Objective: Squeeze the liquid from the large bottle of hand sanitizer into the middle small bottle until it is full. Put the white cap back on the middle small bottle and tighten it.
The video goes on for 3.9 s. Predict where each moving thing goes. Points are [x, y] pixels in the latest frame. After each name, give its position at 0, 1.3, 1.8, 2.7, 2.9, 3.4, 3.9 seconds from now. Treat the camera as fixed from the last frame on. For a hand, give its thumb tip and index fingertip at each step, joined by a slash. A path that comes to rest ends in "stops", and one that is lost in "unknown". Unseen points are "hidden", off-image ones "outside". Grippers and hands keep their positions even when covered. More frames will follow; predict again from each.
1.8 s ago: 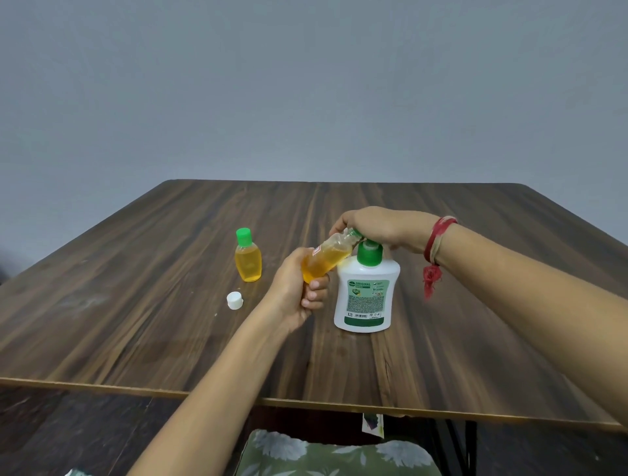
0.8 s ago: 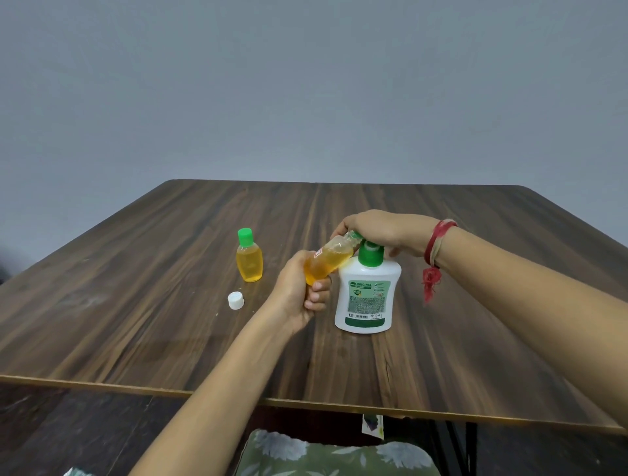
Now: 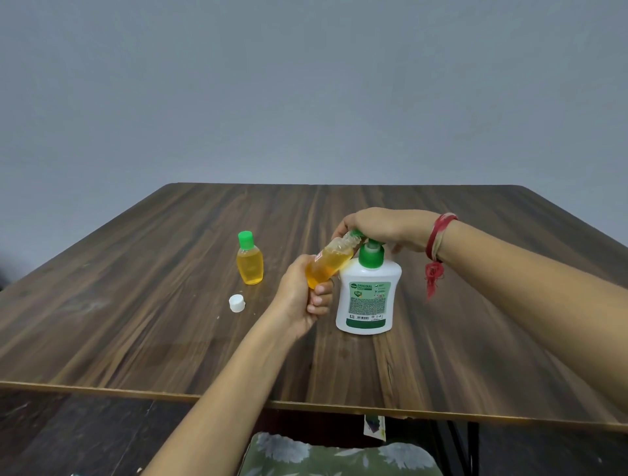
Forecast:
small cylindrical bottle with red label: [331, 259] [319, 263] [233, 259] [197, 280] [203, 278] [292, 275] [296, 277]
white bottle cap: [237, 303] [237, 303] [236, 304] [234, 305] [254, 279] [292, 217] [303, 227]
left hand: [317, 262]/[326, 275] [319, 267]/[327, 279] [223, 257]/[262, 256] [196, 280]/[216, 278] [200, 281]/[217, 277] [293, 281]/[298, 277] [296, 283]/[302, 278]
right hand: [350, 233]/[331, 248] [322, 206]/[325, 241] [377, 113]/[364, 132] [234, 305]/[218, 295] [255, 277]/[252, 274] [292, 219]/[287, 206] [298, 242]/[291, 219]

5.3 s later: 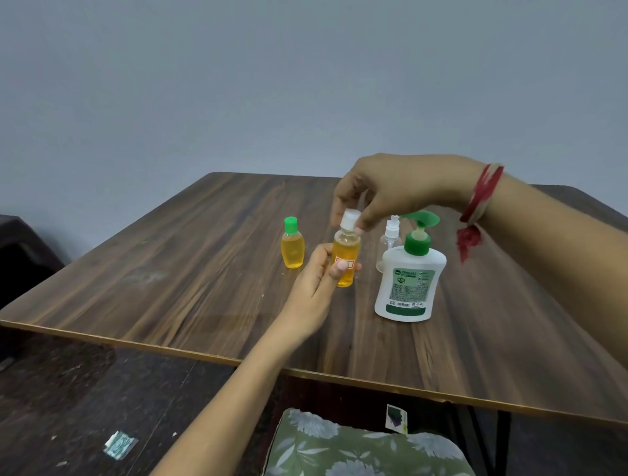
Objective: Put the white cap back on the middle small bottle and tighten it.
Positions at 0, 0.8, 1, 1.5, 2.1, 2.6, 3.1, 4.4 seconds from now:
small cylindrical bottle with red label: [345, 256] [340, 256] [339, 257] [335, 256] [338, 262] [329, 254] [336, 258] [335, 237]
white bottle cap: [350, 219] [343, 222] [342, 225] [338, 223] [340, 230] [330, 226] [343, 238] [334, 223]
left hand: [347, 256]/[351, 253] [343, 255]/[348, 253] [342, 258]/[346, 255] [339, 256]/[342, 252] [340, 259]/[345, 258] [337, 258]/[333, 255] [342, 264]/[335, 260] [357, 248]/[354, 225]
right hand: [352, 235]/[335, 226] [346, 234]/[332, 220] [308, 216]/[349, 219] [339, 241]/[324, 223] [334, 239]/[329, 226] [324, 229]/[331, 223] [358, 160]/[345, 124] [417, 251]/[414, 234]

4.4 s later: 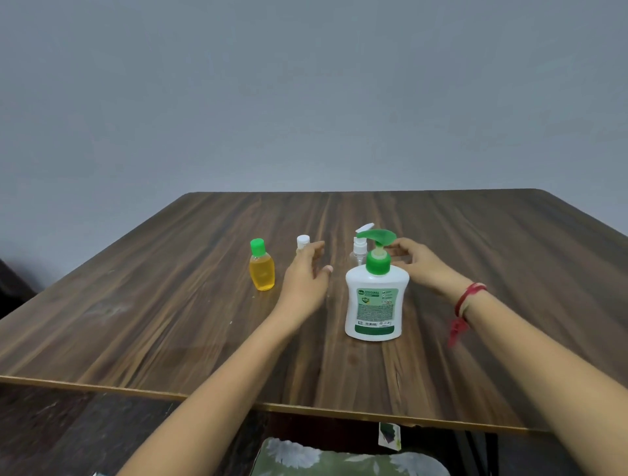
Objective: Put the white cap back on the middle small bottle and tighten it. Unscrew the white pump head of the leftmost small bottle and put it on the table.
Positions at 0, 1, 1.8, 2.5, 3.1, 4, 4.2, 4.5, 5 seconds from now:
small clear pump bottle: [357, 261] [338, 257] [248, 290] [275, 314] [275, 319] [264, 320] [259, 320] [260, 318] [263, 324]
white pump head with tube: [360, 243] [336, 230] [239, 250] [270, 281] [263, 293] [255, 291] [249, 290] [250, 276] [270, 233]
left hand: [324, 267]/[321, 244] [350, 254]/[340, 241] [256, 285]/[256, 266] [304, 313]/[290, 289] [301, 318]/[287, 290] [291, 324]/[281, 292] [288, 320]/[279, 289] [289, 321]/[278, 288] [292, 327]/[276, 319]
right hand: [386, 266]/[382, 249] [354, 262]/[348, 247] [285, 202]/[278, 175] [261, 292]/[281, 251] [273, 295]/[280, 239] [251, 307]/[266, 231] [242, 305]/[284, 223] [237, 292]/[271, 222] [261, 242]/[295, 192]

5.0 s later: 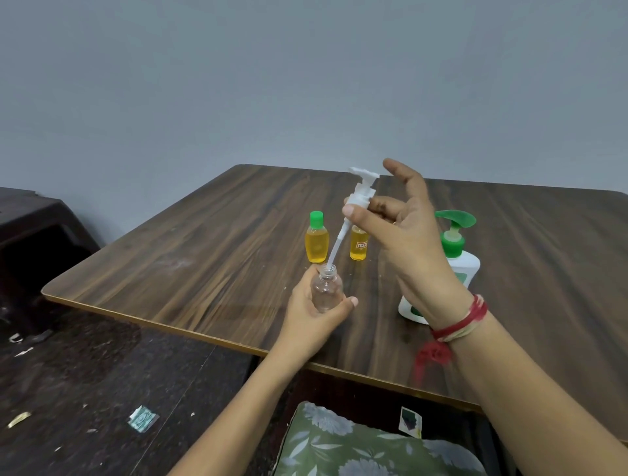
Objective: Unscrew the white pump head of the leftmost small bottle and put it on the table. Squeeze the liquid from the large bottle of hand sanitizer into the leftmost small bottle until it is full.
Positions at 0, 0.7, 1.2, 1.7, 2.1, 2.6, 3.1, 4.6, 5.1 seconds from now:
small clear pump bottle: [327, 291] [254, 268] [263, 277] [281, 286] [316, 285] [395, 261] [401, 241] [404, 227] [399, 238]
white pump head with tube: [359, 199] [346, 249] [323, 264] [334, 275] [359, 267] stops
left hand: [354, 298]/[338, 288] [286, 266]/[268, 262] [293, 278]/[275, 274] [311, 291]/[292, 285] [347, 293]/[327, 279] [424, 269]/[405, 258] [434, 240]/[409, 235] [400, 203]/[415, 215] [398, 217]/[412, 227]
right hand: [344, 209]/[380, 162] [336, 254]/[362, 223] [315, 270]/[322, 261] [328, 282]/[329, 268] [361, 272]/[354, 253] [491, 165]/[478, 169] [427, 197]/[411, 204] [422, 216]/[407, 229] [421, 216]/[404, 227]

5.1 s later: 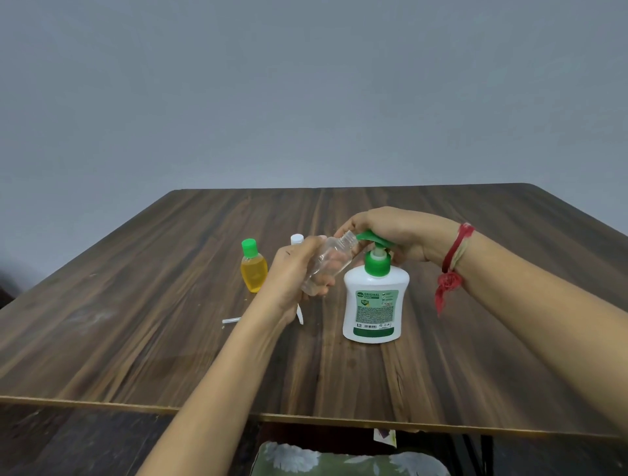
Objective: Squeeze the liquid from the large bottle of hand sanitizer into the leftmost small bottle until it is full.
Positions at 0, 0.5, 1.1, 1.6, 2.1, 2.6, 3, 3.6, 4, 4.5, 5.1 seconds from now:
left hand: [326, 239]/[340, 249] [333, 236]/[345, 251] [323, 227]/[336, 252] [355, 286]/[344, 253] [345, 263]/[324, 237] [346, 266]/[333, 247] [348, 270]/[327, 246] [350, 275]/[327, 251] [344, 275]/[325, 255] [348, 275]/[329, 255] [351, 276]/[329, 258]
right hand: [349, 236]/[335, 248] [354, 242]/[336, 251] [354, 242]/[338, 257] [354, 237]/[340, 253] [351, 242]/[340, 254] [356, 239]/[343, 255] [357, 234]/[346, 250] [355, 238]/[346, 253] [356, 241]/[350, 255] stops

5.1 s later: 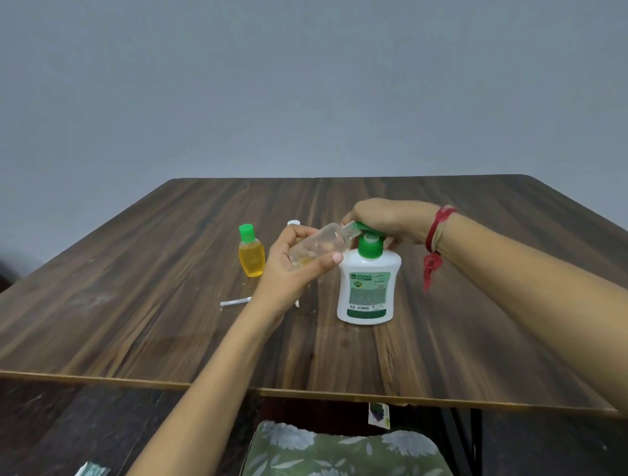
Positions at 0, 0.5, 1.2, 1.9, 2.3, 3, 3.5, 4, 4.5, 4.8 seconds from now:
right hand: [350, 227]/[344, 242] [351, 230]/[343, 242] [352, 227]/[344, 242] [351, 222]/[343, 236] [350, 227]/[342, 242] [352, 228]/[341, 245] [354, 222]/[347, 233] stops

